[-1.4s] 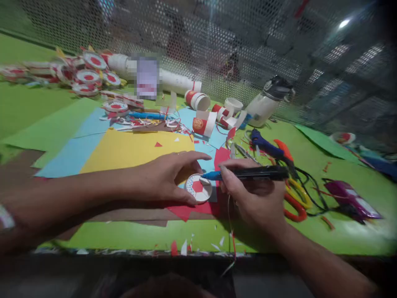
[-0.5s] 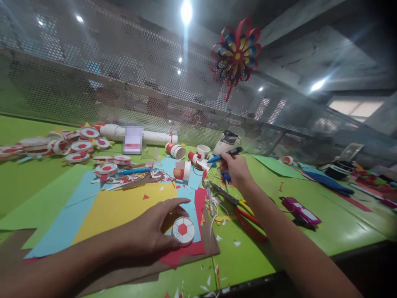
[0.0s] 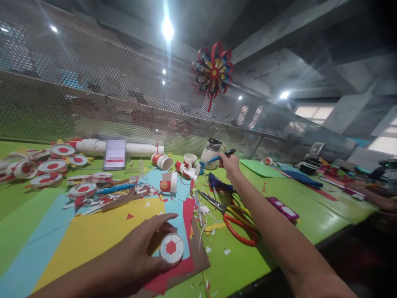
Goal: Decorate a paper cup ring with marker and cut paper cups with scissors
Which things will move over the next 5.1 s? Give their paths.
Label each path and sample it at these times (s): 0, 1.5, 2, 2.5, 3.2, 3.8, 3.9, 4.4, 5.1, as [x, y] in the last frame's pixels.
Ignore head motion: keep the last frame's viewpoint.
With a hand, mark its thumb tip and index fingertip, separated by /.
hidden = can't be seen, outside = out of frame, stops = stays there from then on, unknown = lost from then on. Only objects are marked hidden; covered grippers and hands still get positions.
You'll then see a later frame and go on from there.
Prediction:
black marker with blue tip: [222, 156] [212, 150] [204, 197] [204, 217] [198, 224] [194, 226] [194, 227] [193, 231] [196, 227]
right hand: [217, 152]/[218, 152] [211, 146]/[212, 146] [205, 192]/[202, 194] [193, 216]/[195, 219] [185, 229]/[185, 230] [180, 231]/[182, 231] [179, 231]/[182, 230] [179, 236]/[180, 235] [182, 231]/[184, 231]

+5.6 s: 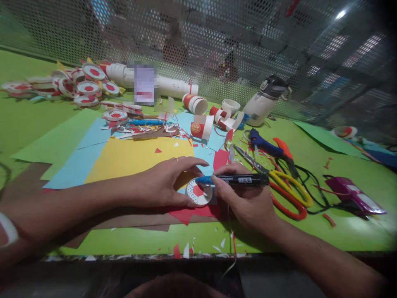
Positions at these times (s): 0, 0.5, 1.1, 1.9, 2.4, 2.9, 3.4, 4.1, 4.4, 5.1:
black marker with blue tip: [232, 180] [231, 181] [236, 180] [235, 178] [232, 181] [233, 181] [238, 183] [230, 184] [230, 184] [230, 189]
right hand: [213, 179]/[214, 180] [212, 179]/[215, 181] [217, 178]/[219, 179] [214, 178]/[217, 179] [212, 181]/[214, 184] [214, 182]/[217, 184] [217, 179]/[219, 181] [211, 183]/[211, 183] [211, 184]/[211, 184] [207, 189]/[209, 187]

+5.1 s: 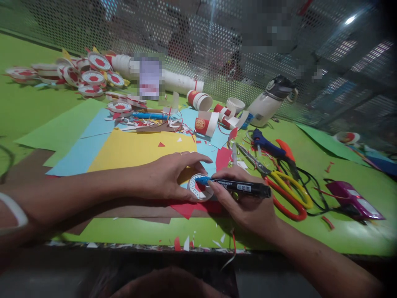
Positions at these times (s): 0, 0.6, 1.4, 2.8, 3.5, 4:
black marker with blue tip: [233, 185] [240, 180] [236, 178] [243, 181] [239, 178] [237, 178]
right hand: [211, 185]/[212, 182] [220, 178]/[220, 178] [217, 176]/[217, 177] [219, 180]/[219, 177] [217, 177]/[219, 177] [215, 177]/[216, 179]

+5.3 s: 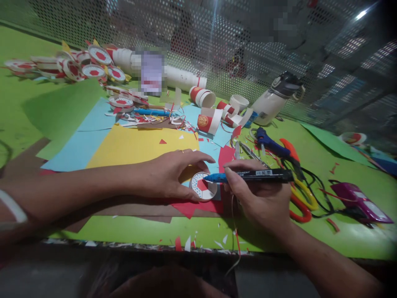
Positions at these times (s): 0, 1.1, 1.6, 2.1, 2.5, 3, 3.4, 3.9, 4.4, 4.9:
black marker with blue tip: [248, 176] [239, 176] [240, 177] [248, 176] [241, 176] [239, 171] [245, 169] [244, 170] [240, 171] [241, 173]
right hand: [226, 173]/[227, 171] [217, 177]/[216, 178] [219, 176]/[220, 177] [226, 172]/[226, 174] [219, 175]/[221, 176] [217, 172]/[221, 175] [226, 168]/[228, 172] [225, 167]/[226, 172] [220, 168]/[222, 173] [216, 171]/[224, 181]

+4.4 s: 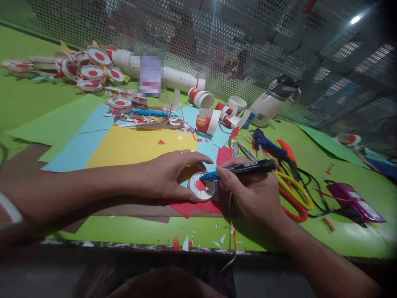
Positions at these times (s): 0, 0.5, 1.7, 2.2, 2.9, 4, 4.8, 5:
black marker with blue tip: [238, 171] [238, 174] [277, 173] [277, 165] [239, 172] [235, 172] stops
left hand: [201, 200]/[210, 164] [200, 200]/[210, 164] [201, 205]/[212, 159] [199, 201]/[211, 160] [199, 201]/[212, 160] [201, 202]/[214, 153] [201, 201]/[214, 155] [199, 202]/[215, 157]
right hand: [218, 169]/[220, 173] [214, 171]/[222, 181] [251, 164]/[247, 158] [247, 163]/[247, 165] [215, 173]/[218, 172] [213, 176]/[214, 173] [210, 178]/[210, 177] [210, 179]/[210, 178]

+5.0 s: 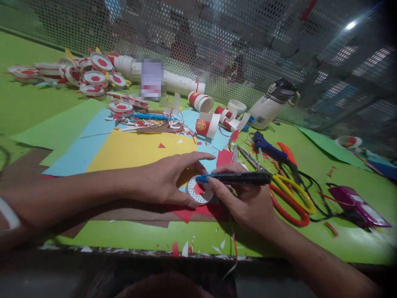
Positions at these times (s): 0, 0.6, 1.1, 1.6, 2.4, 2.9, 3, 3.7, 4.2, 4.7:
black marker with blue tip: [233, 178] [233, 179] [242, 176] [237, 176] [235, 179] [235, 181] [236, 180] [261, 174] [321, 105] [270, 106]
left hand: [199, 206]/[214, 160] [199, 204]/[215, 161] [199, 203]/[214, 159] [199, 203]/[213, 159] [198, 203]/[213, 159] [199, 205]/[214, 162] [199, 204]/[214, 161] [199, 207]/[212, 164] [197, 199]/[209, 162] [194, 198]/[207, 163]
right hand: [210, 183]/[209, 181] [209, 183]/[209, 181] [219, 175]/[220, 176] [215, 177]/[217, 175] [212, 181]/[213, 180] [212, 182]/[213, 182] [211, 181]/[213, 181] [235, 171]/[234, 171] [314, 97]/[303, 101] [267, 102]/[269, 103]

